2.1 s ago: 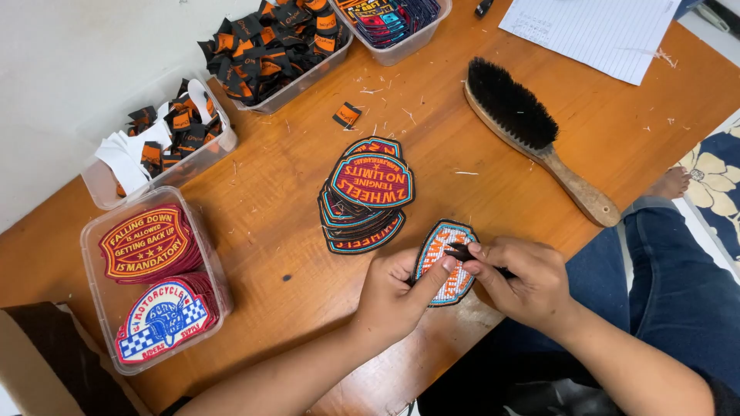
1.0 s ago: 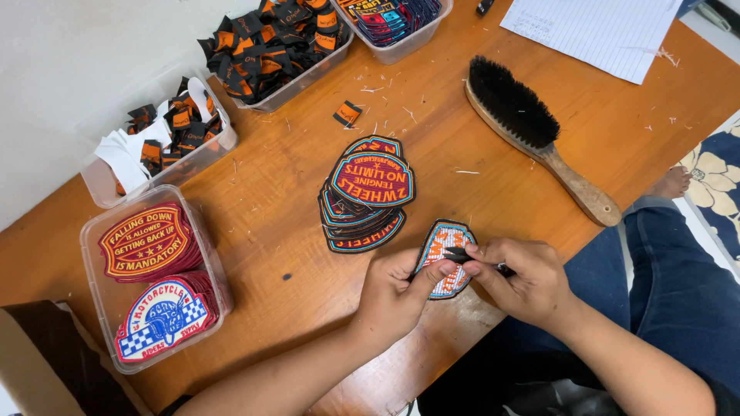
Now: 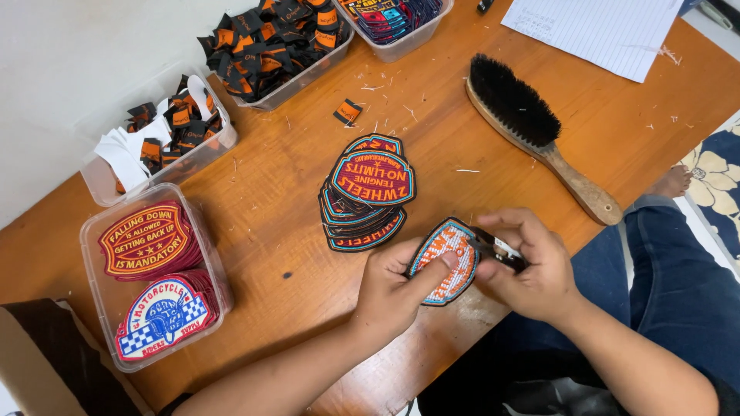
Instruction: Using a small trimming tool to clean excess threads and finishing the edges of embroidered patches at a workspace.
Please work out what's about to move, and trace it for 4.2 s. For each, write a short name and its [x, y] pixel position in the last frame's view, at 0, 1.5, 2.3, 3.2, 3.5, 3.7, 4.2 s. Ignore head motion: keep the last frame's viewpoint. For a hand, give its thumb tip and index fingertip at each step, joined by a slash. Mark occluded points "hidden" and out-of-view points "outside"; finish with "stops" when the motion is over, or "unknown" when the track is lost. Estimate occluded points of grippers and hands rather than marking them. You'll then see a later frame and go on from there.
embroidered '2 Wheels No Limits' patch: [444, 261] [461, 240] [457, 236] [458, 237] [457, 237] [455, 235] [444, 221]
small black thread snips: [497, 250] [518, 229] [474, 255] [473, 256] [473, 257] [477, 249] [479, 258]
left hand: [453, 257]/[459, 261] [455, 263]/[454, 264] [446, 259]/[443, 285] [447, 263]/[442, 296] [445, 262]/[442, 292] [442, 257]/[438, 290] [419, 250]/[435, 275]
right hand: [478, 268]/[486, 219] [505, 223]/[496, 241] [464, 259]/[461, 234] [464, 265]/[464, 232] [464, 265]/[464, 235] [468, 256]/[470, 222] [469, 259]/[470, 234]

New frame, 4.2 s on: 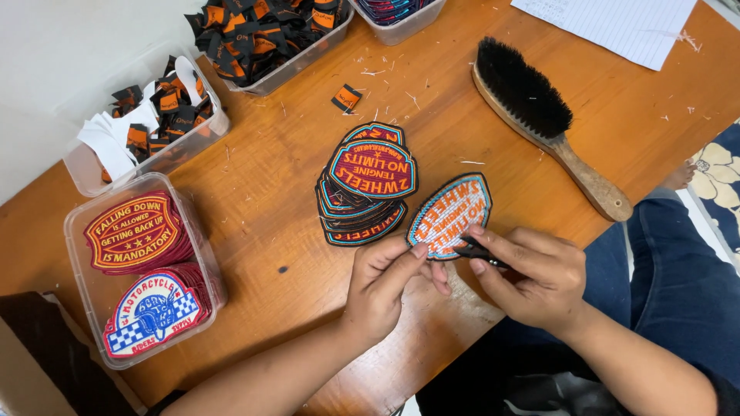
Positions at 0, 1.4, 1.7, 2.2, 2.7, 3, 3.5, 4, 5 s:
embroidered '2 Wheels No Limits' patch: [450, 217] [451, 204] [451, 205] [452, 205] [456, 207] [463, 216] [475, 241] [473, 263] [452, 267]
small black thread snips: [486, 255] [486, 251] [493, 242] [513, 238] [521, 231] [546, 226] [557, 234] [540, 240] [486, 256]
left hand: [423, 247]/[440, 273] [443, 254]/[454, 277] [441, 254]/[455, 263] [432, 252]/[441, 273] [432, 251]/[437, 274] [432, 251]/[438, 268] [442, 254]/[453, 266] [471, 289]/[468, 286] [459, 262]/[470, 258]
right hand: [475, 256]/[477, 230] [471, 254]/[476, 224] [478, 246]/[485, 214] [490, 238]/[504, 208] [503, 230]/[523, 197] [539, 225]/[546, 195] [508, 230]/[523, 228] [516, 228]/[509, 236] [483, 256]/[481, 229]

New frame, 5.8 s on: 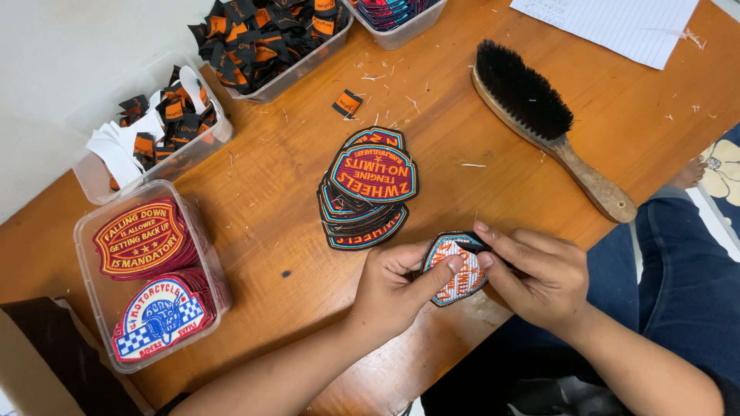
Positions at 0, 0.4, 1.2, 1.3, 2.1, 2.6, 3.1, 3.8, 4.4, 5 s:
embroidered '2 Wheels No Limits' patch: [454, 267] [454, 269] [459, 268] [456, 266] [453, 266] [453, 265] [451, 262] [460, 281] [460, 285] [455, 269]
small black thread snips: [490, 254] [489, 255] [497, 253] [500, 254] [479, 255] [482, 254] [479, 253] [503, 247] [533, 227] [495, 253]
left hand: [459, 263]/[470, 262] [460, 265]/[468, 264] [461, 266]/[475, 257] [458, 264]/[472, 255] [456, 262]/[468, 250] [456, 261]/[469, 250] [455, 259]/[466, 253] [468, 274]/[468, 243] [472, 280]/[459, 248] [463, 262]/[471, 253]
right hand: [483, 253]/[481, 225] [481, 254]/[479, 227] [490, 258]/[501, 247] [490, 258]/[502, 245] [477, 264]/[480, 253] [478, 260]/[486, 261] [476, 261]/[487, 263] [462, 280]/[476, 248] [503, 220]/[497, 222] [485, 254]/[485, 225]

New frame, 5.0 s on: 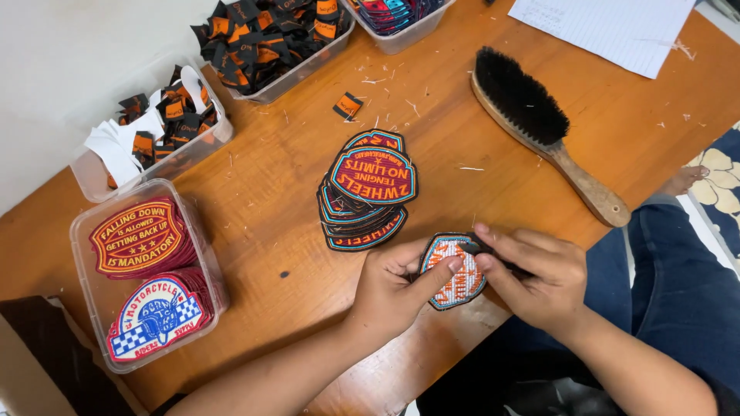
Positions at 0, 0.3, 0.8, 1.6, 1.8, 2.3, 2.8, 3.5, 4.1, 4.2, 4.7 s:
embroidered '2 Wheels No Limits' patch: [452, 270] [449, 269] [451, 269] [454, 272] [455, 273] [451, 269] [448, 266] [453, 268] [459, 274] [461, 274] [468, 240]
small black thread snips: [491, 254] [486, 256] [489, 256] [488, 258] [491, 258] [480, 257] [481, 260] [499, 244] [500, 234] [499, 231] [541, 204]
left hand: [460, 263]/[468, 254] [458, 262]/[468, 255] [460, 264]/[470, 256] [461, 266]/[472, 267] [460, 269]/[467, 274] [467, 262]/[472, 263] [462, 259]/[465, 262] [463, 257]/[465, 258] [478, 275]/[457, 232] [482, 283]/[457, 226] [463, 267]/[453, 234]
right hand: [482, 256]/[482, 227] [474, 253]/[476, 230] [476, 254]/[476, 229] [479, 262]/[477, 235] [480, 267]/[481, 241] [474, 257]/[473, 254] [473, 257]/[470, 248] [486, 237]/[484, 229] [465, 257]/[474, 222] [474, 240]/[469, 227] [515, 200]/[508, 207]

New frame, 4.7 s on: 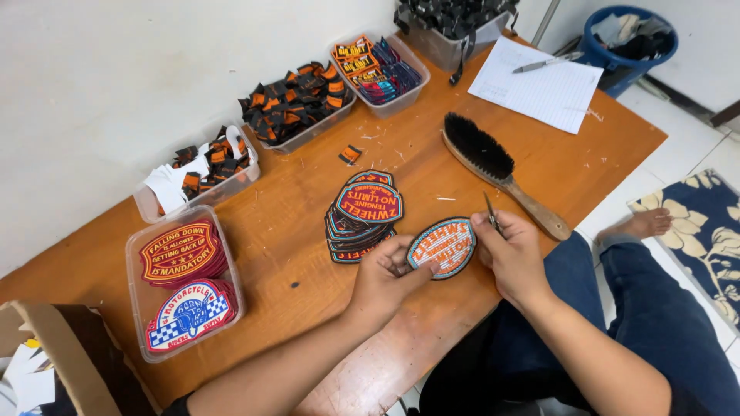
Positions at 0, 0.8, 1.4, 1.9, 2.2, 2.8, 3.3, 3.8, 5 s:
embroidered '2 Wheels No Limits' patch: [443, 248] [432, 245] [467, 225] [425, 242] [430, 259] [444, 236] [450, 250] [453, 251] [423, 269]
small black thread snips: [494, 220] [482, 234] [512, 251] [504, 229] [493, 237] [519, 225] [522, 223] [527, 225] [469, 250]
left hand: [440, 267]/[431, 243] [399, 233]/[419, 228] [411, 245]/[411, 217] [425, 254]/[430, 220] [440, 277]/[438, 235] [428, 258]/[421, 241] [429, 260]/[432, 258] [433, 255]/[438, 251] [434, 260]/[426, 245]
right hand: [475, 217]/[471, 224] [458, 232]/[458, 236] [485, 244]/[498, 247] [471, 236]/[490, 245] [452, 247]/[485, 250] [473, 230]/[502, 242] [467, 229]/[504, 239] [476, 233]/[515, 241] [472, 229]/[490, 263]

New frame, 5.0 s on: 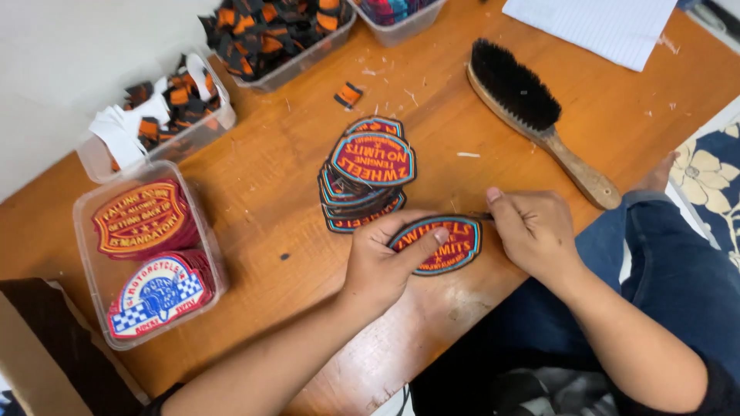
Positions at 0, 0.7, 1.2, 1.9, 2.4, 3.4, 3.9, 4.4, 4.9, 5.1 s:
small black thread snips: [493, 216] [481, 214] [478, 211] [477, 208] [479, 209] [476, 213] [477, 211] [476, 212] [472, 210] [482, 205]
left hand: [450, 234]/[441, 213] [444, 225]/[439, 209] [447, 223]/[441, 207] [452, 227]/[445, 210] [453, 227]/[447, 210] [459, 230]/[453, 214] stops
right hand: [499, 190]/[518, 234] [495, 185]/[513, 234] [493, 181]/[511, 231] [488, 182]/[507, 230] [492, 183]/[512, 230] [488, 182]/[514, 229] [489, 182]/[516, 226] [487, 183]/[516, 227] [481, 187]/[505, 228] [498, 180]/[514, 224]

